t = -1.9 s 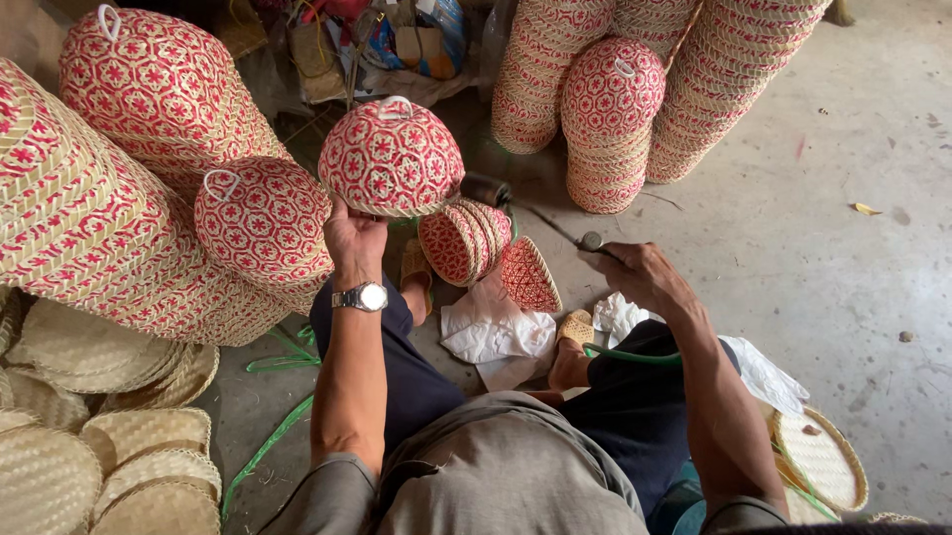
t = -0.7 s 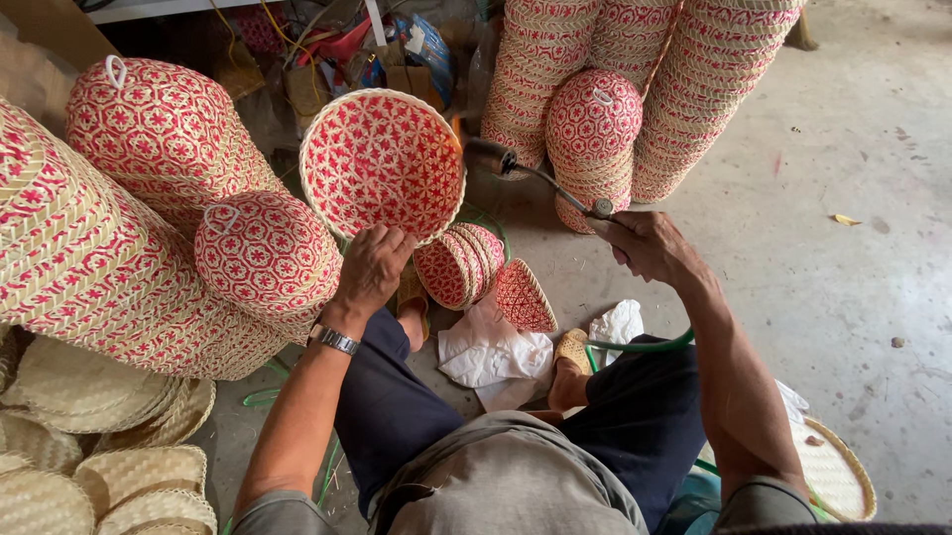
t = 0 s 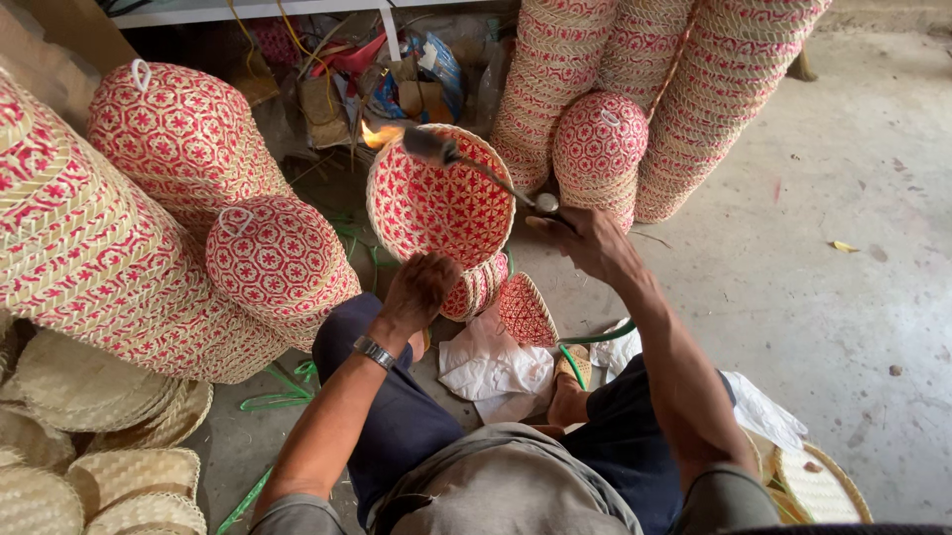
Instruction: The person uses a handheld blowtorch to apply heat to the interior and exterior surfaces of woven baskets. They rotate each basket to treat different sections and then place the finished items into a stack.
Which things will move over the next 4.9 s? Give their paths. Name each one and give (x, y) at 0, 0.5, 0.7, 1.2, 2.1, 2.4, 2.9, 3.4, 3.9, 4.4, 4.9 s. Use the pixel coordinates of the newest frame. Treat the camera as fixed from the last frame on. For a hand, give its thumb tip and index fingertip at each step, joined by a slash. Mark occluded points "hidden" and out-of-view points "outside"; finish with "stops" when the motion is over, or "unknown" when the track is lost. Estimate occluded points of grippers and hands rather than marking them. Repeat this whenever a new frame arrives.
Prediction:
handheld gas blowtorch: (503, 184) (545, 150) (536, 182) (496, 272) (491, 239) (469, 271) (494, 262) (509, 238) (540, 252) (553, 242) (542, 226)
red patterned woven dome basket: (442, 198) (482, 238) (500, 279) (466, 250) (434, 228) (429, 218) (387, 197) (409, 212) (403, 198) (418, 212) (448, 229)
left hand: (447, 279)/(455, 267) (509, 300)/(486, 252) (438, 264)/(424, 246) (422, 289)/(426, 280) (418, 283)/(407, 266) (418, 279)/(398, 259) (393, 268)/(358, 247) (407, 276)/(379, 258) (385, 257)/(372, 236) (375, 245)/(369, 225) (399, 244)/(398, 226)
right hand: (539, 226)/(545, 230) (543, 223)/(568, 227) (552, 243)/(578, 248) (533, 298)/(542, 298) (509, 280)/(529, 290) (506, 306)/(510, 305) (525, 302)/(538, 304) (534, 282)/(553, 289) (561, 290)/(574, 304) (574, 274)/(590, 300) (566, 266)/(581, 289)

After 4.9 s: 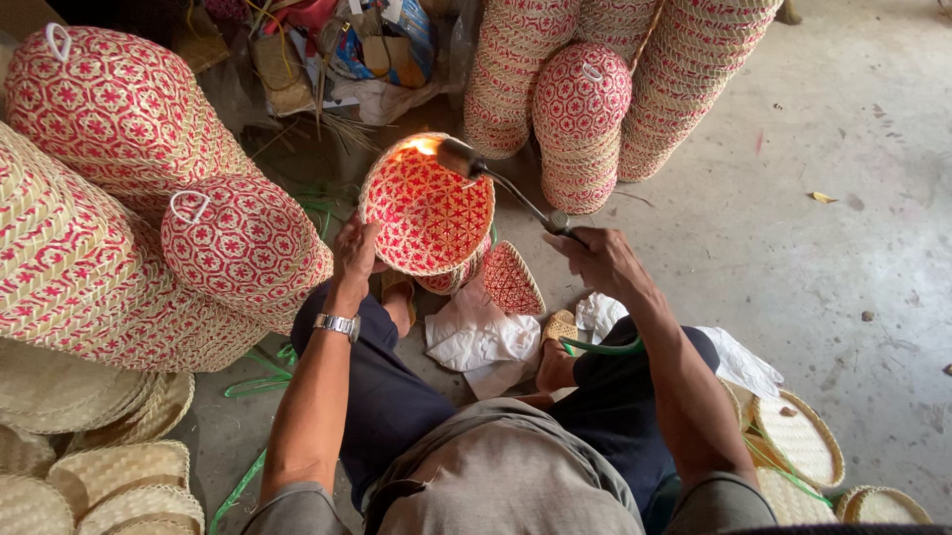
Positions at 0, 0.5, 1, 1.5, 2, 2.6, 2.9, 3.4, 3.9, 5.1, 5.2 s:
handheld gas blowtorch: (525, 201) (514, 243) (549, 244) (529, 237) (554, 205) (511, 217) (529, 218) (528, 223) (542, 198) (545, 203) (546, 207)
red patterned woven dome basket: (427, 205) (431, 204) (387, 204) (381, 189) (383, 217) (321, 168) (206, 209) (212, 238) stops
red patterned woven dome basket: (512, 281) (512, 281) (512, 281) (512, 281) (512, 281) (512, 281) (512, 281) (512, 281) (512, 281) (472, 251) (458, 229)
left hand: (375, 224)/(374, 204) (377, 228)/(375, 231) (331, 164)/(325, 139) (380, 183)/(355, 143) (309, 200)/(316, 186) (266, 225)/(266, 199) (162, 272)/(168, 246) (241, 240)/(152, 240) (418, 260)/(405, 246) (451, 294)/(433, 276) (436, 279)/(417, 259)
right hand: (551, 241)/(567, 264) (544, 269)/(553, 274) (595, 276)/(610, 308) (561, 266)/(581, 294) (594, 230)/(608, 263) (553, 261)/(565, 288) (567, 263)/(575, 292) (563, 266)/(569, 291) (560, 244)/(571, 268) (566, 236)/(577, 266) (569, 240)/(580, 271)

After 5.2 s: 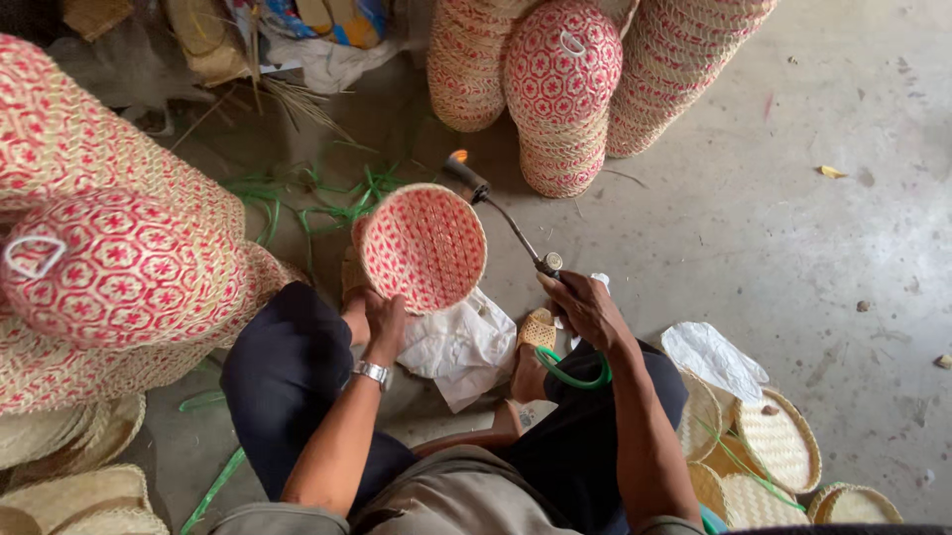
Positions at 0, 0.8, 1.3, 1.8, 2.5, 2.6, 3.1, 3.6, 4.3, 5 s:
handheld gas blowtorch: (519, 233) (520, 272) (528, 268) (528, 261) (464, 263) (482, 261) (471, 275) (527, 189) (463, 317) (478, 288)
red patterned woven dome basket: (424, 248) (334, 203) (355, 219) (382, 240) (416, 238) (414, 234) (412, 236) (454, 285) (438, 273) (405, 264)
left hand: (403, 296)/(383, 272) (319, 270)/(274, 232) (323, 281)/(281, 234) (341, 288)/(309, 239) (374, 280)/(363, 255) (377, 283)/(369, 262) (400, 297)/(409, 283) (386, 321)/(388, 319) (386, 313)/(389, 298) (370, 302)/(352, 279)
right hand: (543, 274)/(555, 305) (548, 316)/(566, 344) (553, 315)/(570, 345) (551, 304)/(570, 337) (503, 316)/(522, 331) (508, 313)/(531, 325) (499, 329)/(516, 328) (529, 270)/(552, 277) (503, 354)/(514, 346) (498, 337)/(519, 338)

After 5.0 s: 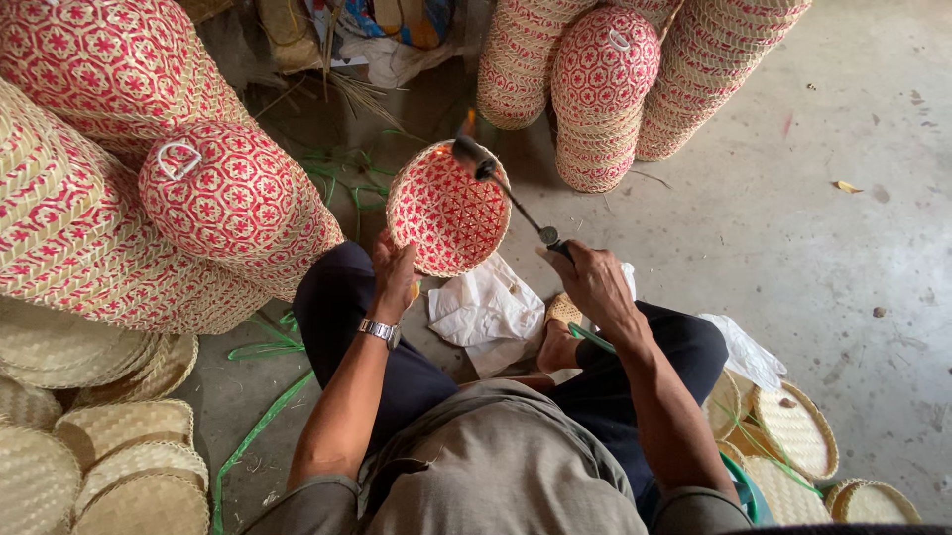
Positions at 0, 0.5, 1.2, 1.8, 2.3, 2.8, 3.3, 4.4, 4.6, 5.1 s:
handheld gas blowtorch: (522, 210) (501, 227) (510, 234) (531, 245) (554, 212) (567, 211) (580, 199) (566, 239) (561, 227) (535, 233)
red patterned woven dome basket: (448, 208) (450, 193) (424, 150) (399, 142) (413, 147) (422, 155) (418, 157) (410, 179) (417, 170) (394, 194)
left hand: (413, 243)/(397, 224) (419, 242)/(414, 215) (408, 220)/(382, 198) (395, 214)/(366, 191) (381, 201)/(364, 183) (371, 177)/(368, 172) (351, 148)/(344, 157) (378, 123)/(393, 101) (381, 138)/(397, 113) (402, 180)/(379, 151)
right hand: (539, 253)/(557, 260) (528, 262)/(545, 269) (536, 273)/(551, 279) (559, 286)/(568, 288) (576, 256)/(593, 269) (588, 248)/(605, 274) (604, 245)/(605, 274) (595, 275)/(604, 309) (590, 269)/(599, 303) (565, 263)/(579, 294)

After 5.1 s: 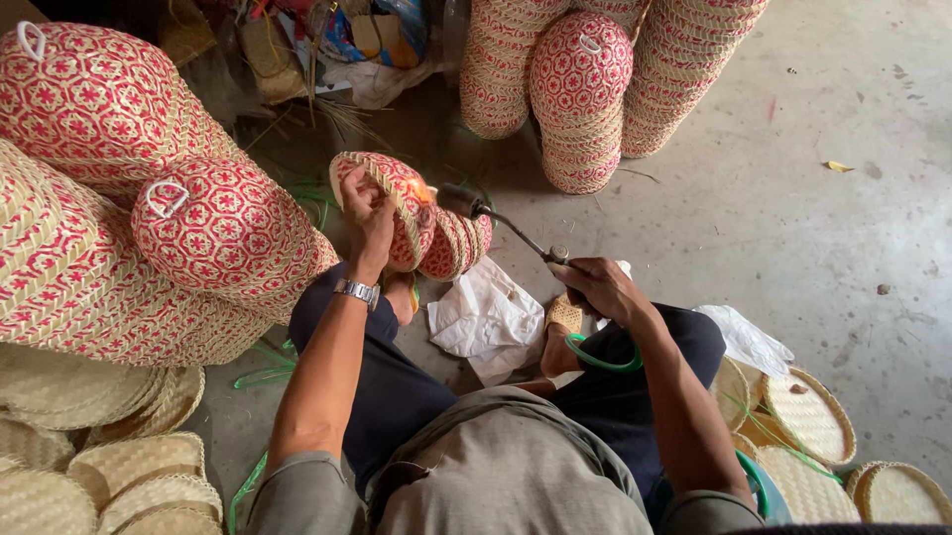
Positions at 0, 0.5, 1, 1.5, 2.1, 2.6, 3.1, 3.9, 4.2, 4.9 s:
handheld gas blowtorch: (525, 238) (520, 226) (539, 206) (554, 220) (530, 229) (517, 243) (563, 203) (521, 222) (535, 245) (521, 214)
red patterned woven dome basket: (385, 208) (400, 208) (380, 206) (372, 193) (377, 178) (375, 162) (385, 182) (418, 187) (383, 170) (393, 180)
left hand: (392, 195)/(368, 167) (353, 199)/(357, 189) (297, 208)/(308, 200) (291, 216)/(310, 201) (315, 208)/(325, 188) (312, 199)/(316, 185) (302, 181)/(320, 173) (366, 195)/(381, 189) (328, 189)/(331, 174) (339, 193)/(329, 173)
right hand: (556, 266)/(573, 296) (553, 247)/(576, 278) (582, 237)/(600, 273) (588, 245)/(603, 281) (569, 257)/(584, 289) (556, 276)/(576, 304) (600, 233)/(598, 260) (564, 247)/(591, 273) (574, 265)/(592, 289) (575, 244)/(595, 269)

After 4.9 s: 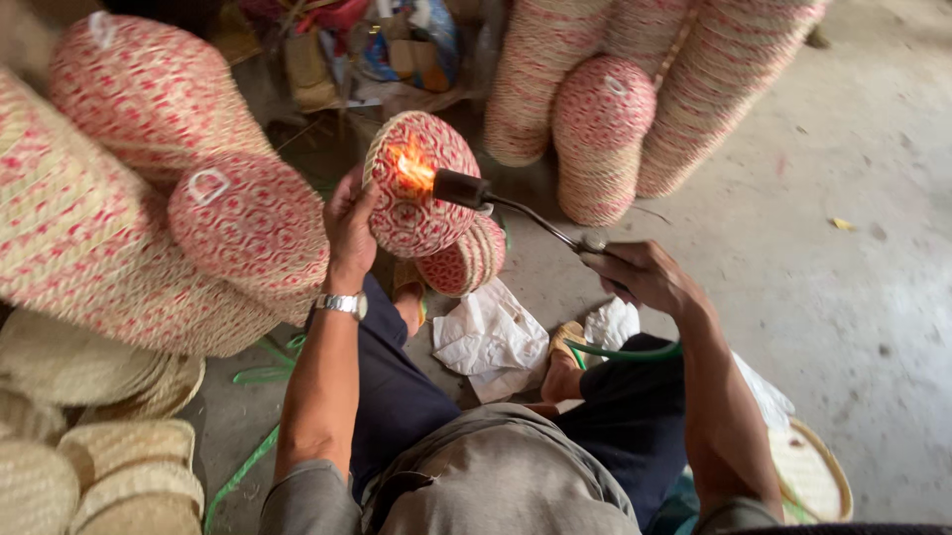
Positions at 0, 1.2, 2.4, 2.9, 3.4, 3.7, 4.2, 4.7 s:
handheld gas blowtorch: (546, 224) (562, 211) (542, 180) (578, 196) (553, 240) (570, 235) (573, 261) (583, 256)
red patterned woven dome basket: (421, 183) (215, 194) (220, 209) stops
red patterned woven dome basket: (445, 266) (445, 266) (485, 243) (523, 241) (439, 197) (421, 220) (404, 220) (394, 215)
small nested bunch of red woven baskets: (480, 254) (480, 254) (517, 242) (551, 256) (537, 288) stops
left hand: (370, 189)/(362, 170) (245, 203)/(148, 190) (506, 236)/(507, 247) (517, 240)/(511, 255) (393, 186)/(395, 204) (357, 187)/(352, 219) (326, 177)/(322, 212) (292, 178)/(316, 183)
right hand: (596, 257)/(613, 284) (591, 254)/(595, 277) (541, 233)/(562, 239) (562, 245)/(590, 253) (590, 271)/(590, 278) (605, 273)/(614, 294) (618, 292)/(625, 308) (625, 292)/(623, 299)

